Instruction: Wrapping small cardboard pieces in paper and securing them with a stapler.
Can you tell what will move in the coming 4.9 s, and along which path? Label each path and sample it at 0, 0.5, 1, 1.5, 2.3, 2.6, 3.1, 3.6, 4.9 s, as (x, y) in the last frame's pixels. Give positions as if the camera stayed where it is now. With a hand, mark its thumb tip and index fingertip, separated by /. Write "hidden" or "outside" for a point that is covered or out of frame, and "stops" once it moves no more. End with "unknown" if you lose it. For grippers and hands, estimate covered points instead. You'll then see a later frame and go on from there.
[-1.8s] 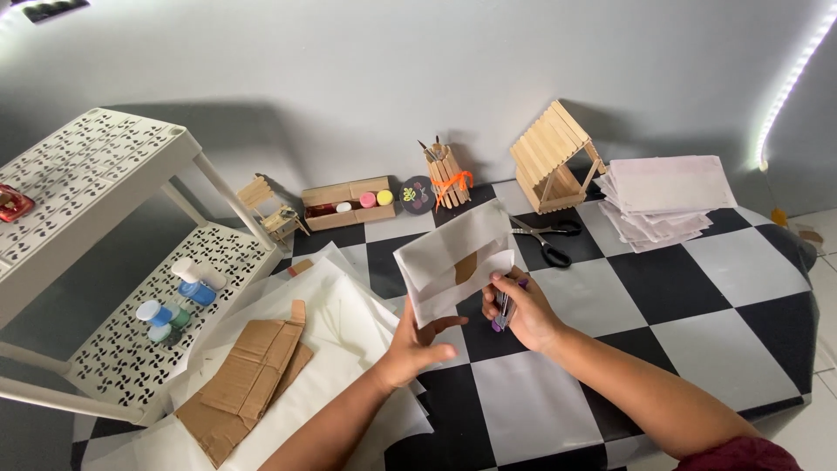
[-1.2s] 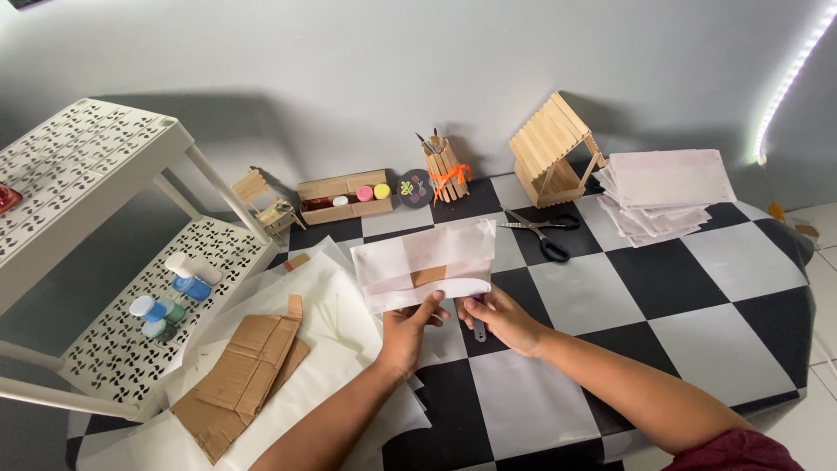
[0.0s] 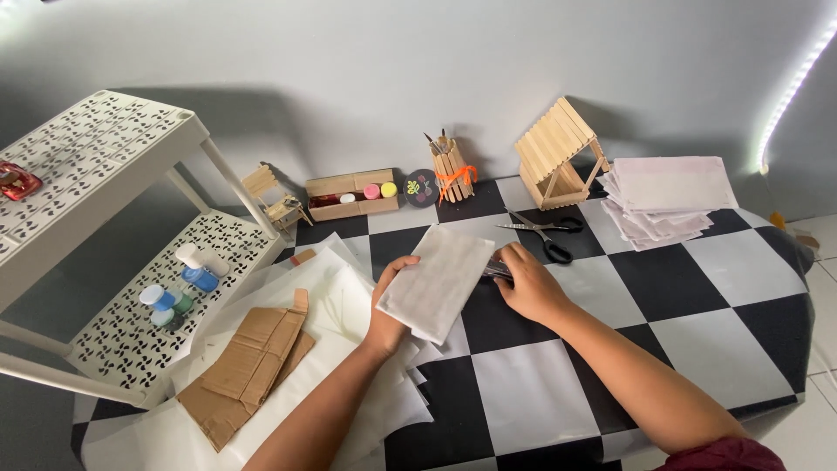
white paper-wrapped cardboard packet: (435, 283) (444, 268) (464, 263) (452, 248) (465, 262) (476, 246) (476, 241) (560, 209) (727, 173)
purple and silver stapler: (497, 271) (506, 246) hidden hidden (510, 250) stops
left hand: (421, 288)/(416, 261) (436, 308)/(429, 256) (429, 289)/(406, 256) (405, 272)/(408, 265) (416, 268)/(418, 259) (425, 279)/(425, 271) (413, 267)/(402, 260) (451, 224)/(442, 213) (644, 225)/(621, 189)
right hand: (501, 279)/(496, 262) (514, 240)/(515, 229) (520, 242)/(514, 243) (494, 273)/(494, 268) (488, 280)/(484, 268) (489, 273)/(487, 266) (514, 240)/(521, 229) (572, 209)/(578, 207) (724, 198)/(729, 185)

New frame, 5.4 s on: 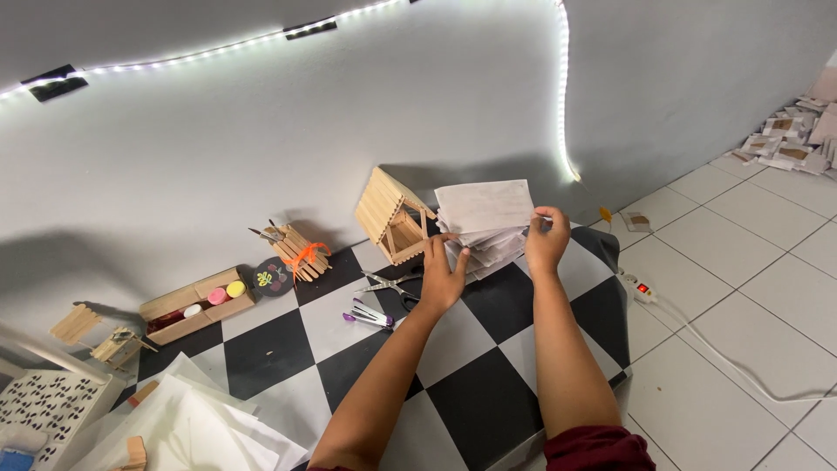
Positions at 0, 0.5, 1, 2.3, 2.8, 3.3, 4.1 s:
white paper-wrapped cardboard packet: (485, 207) (474, 209) (470, 211) (93, 441) stops
left hand: (467, 247)/(455, 237) (467, 264)/(468, 226) (456, 273)/(463, 237) (247, 425)/(243, 369) outside/(183, 419) outside/(138, 430) outside
right hand: (536, 217)/(536, 212) (486, 223)/(489, 213) (481, 227)/(484, 216) (368, 393)/(361, 391) (251, 446)/(265, 440) (307, 343)/(295, 331) (372, 303)/(369, 303)

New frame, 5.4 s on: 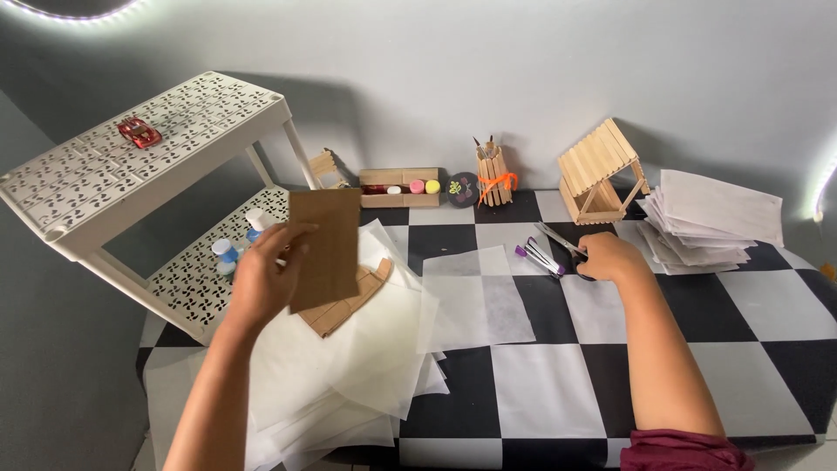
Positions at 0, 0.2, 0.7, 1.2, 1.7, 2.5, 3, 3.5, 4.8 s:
black-handled scissors: (573, 250) (572, 231) (513, 281) (495, 290) (494, 290) (490, 286) (481, 287) (482, 295) (540, 243)
rectangular brown cardboard piece: (323, 249) (394, 256) (432, 263) (435, 272) (434, 273) (433, 274) (446, 280) (455, 287) (358, 258)
left hand: (306, 251)/(313, 231) (374, 283)/(379, 229) (404, 277)/(414, 221) (407, 284)/(416, 227) (407, 286)/(416, 228) (407, 288)/(415, 230) (418, 296)/(429, 240) (430, 307)/(440, 243) (315, 265)/(336, 261)
right hand: (579, 268)/(580, 251) (578, 255)/(579, 232) (521, 304)/(503, 292) (507, 315)/(495, 303) (504, 316)/(501, 304) (503, 313)/(486, 300) (492, 314)/(474, 296) (492, 315)/(492, 308) (537, 265)/(546, 238)

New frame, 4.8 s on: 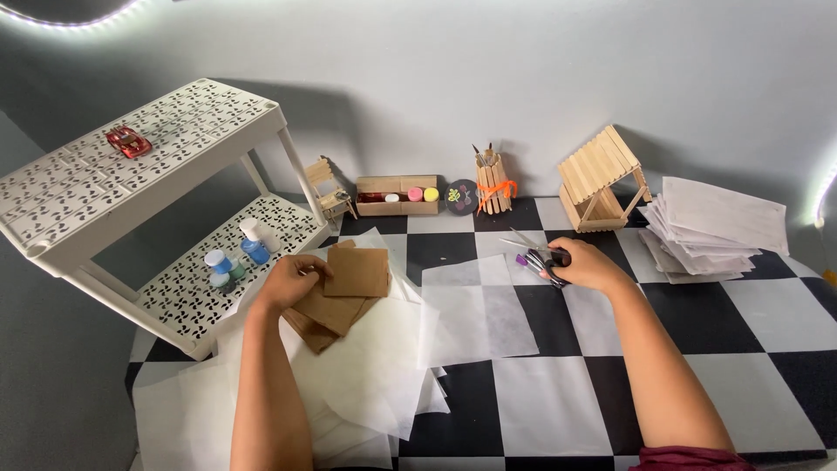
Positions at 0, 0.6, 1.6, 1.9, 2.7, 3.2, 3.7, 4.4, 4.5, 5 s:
black-handled scissors: (541, 254) (554, 249) (559, 255) (559, 255) (559, 255) (559, 255) (559, 255) (556, 252) (557, 252) (563, 258)
thin white paper sheet: (480, 310) (480, 310) (481, 312) (479, 277) (475, 268) (477, 261) (474, 256) (456, 250) (459, 252) (452, 260)
rectangular brown cardboard piece: (356, 271) (346, 249) (483, 262) (472, 284) (464, 276) (466, 271) (465, 267) (449, 251) (451, 252) (445, 266)
left hand: (312, 278)/(333, 273) (326, 247)/(321, 237) (442, 292)/(422, 289) (444, 259)/(444, 266) (451, 272)/(448, 263) (456, 276)/(433, 234) (455, 283)/(456, 255) (438, 269)/(440, 240) (442, 269)/(443, 242) (430, 277)/(435, 251)
right hand: (539, 276)/(547, 249) (565, 267)/(566, 254) (498, 260)/(499, 246) (482, 278)/(480, 256) (492, 268)/(488, 257) (481, 267)/(488, 268) (486, 255)/(489, 265) (574, 260)/(572, 246) (572, 260)/(571, 250) (575, 268)/(575, 258)

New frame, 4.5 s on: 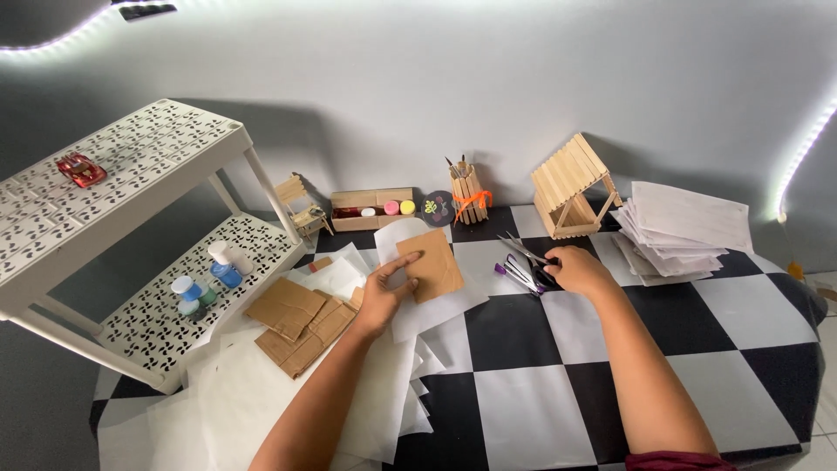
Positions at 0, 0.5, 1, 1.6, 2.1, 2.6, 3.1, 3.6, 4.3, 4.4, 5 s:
black-handled scissors: (535, 259) (541, 265) (545, 267) (472, 300) (450, 302) (451, 301) (465, 297) (477, 276) (480, 276) (483, 277) (506, 247)
thin white paper sheet: (430, 275) (425, 280) (419, 271) (374, 244) (390, 249) (388, 246) (379, 246) (396, 249) (397, 250) (396, 250) (437, 320)
rectangular brown cardboard piece: (430, 264) (425, 278) (421, 266) (376, 231) (392, 232) (390, 230) (377, 228) (391, 235) (392, 236) (391, 236) (435, 309)
left hand: (422, 282)/(422, 254) (411, 290)/(415, 263) (407, 286)/(409, 251) (375, 258)/(351, 226) (395, 280)/(366, 221) (394, 283)/(364, 221) (380, 280)/(348, 220) (387, 288)/(367, 220) (385, 289)/(368, 221) (385, 287)/(368, 220) (419, 316)/(435, 273)
right hand: (551, 266)/(550, 255) (554, 274)/(554, 264) (556, 287)/(555, 267) (482, 312)/(475, 320) (457, 316)/(464, 319) (460, 321)/(452, 313) (470, 300)/(467, 314) (481, 281)/(475, 288) (483, 290)/(475, 283) (487, 291)/(478, 285) (512, 248)/(487, 254)

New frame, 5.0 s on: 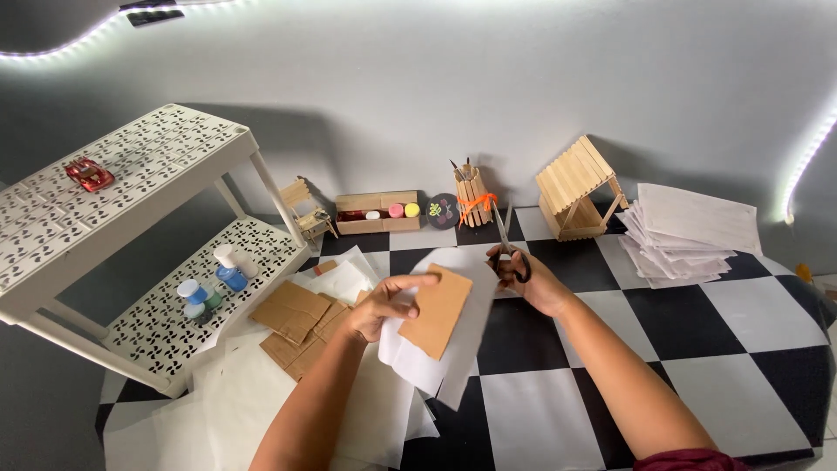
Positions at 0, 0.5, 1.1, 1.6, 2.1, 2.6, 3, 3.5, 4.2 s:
black-handled scissors: (506, 247) (470, 286) (512, 246) (501, 249) (508, 246) (491, 257) (495, 253) (464, 299) (447, 303)
thin white paper sheet: (438, 321) (453, 353) (459, 277) (451, 276) (455, 265) (440, 268) (419, 267) (374, 249) (386, 256)
rectangular brown cardboard piece: (435, 310) (453, 341) (465, 268) (455, 269) (463, 256) (449, 265) (418, 255) (370, 234) (386, 237)
left hand: (420, 316)/(435, 274) (438, 343)/(459, 314) (390, 250)/(434, 259) (442, 276)/(430, 269) (389, 263)/(431, 255) (436, 276)/(424, 259) (402, 260)/(386, 242) (358, 247)/(332, 241) (374, 250)/(342, 238)
right hand: (512, 249)/(488, 254) (471, 320)/(463, 289) (488, 265)/(507, 239) (481, 273)/(506, 235) (487, 267)/(522, 233) (471, 279)/(506, 245) (473, 273)/(492, 248) (465, 321)/(462, 313) (452, 334)/(449, 317)

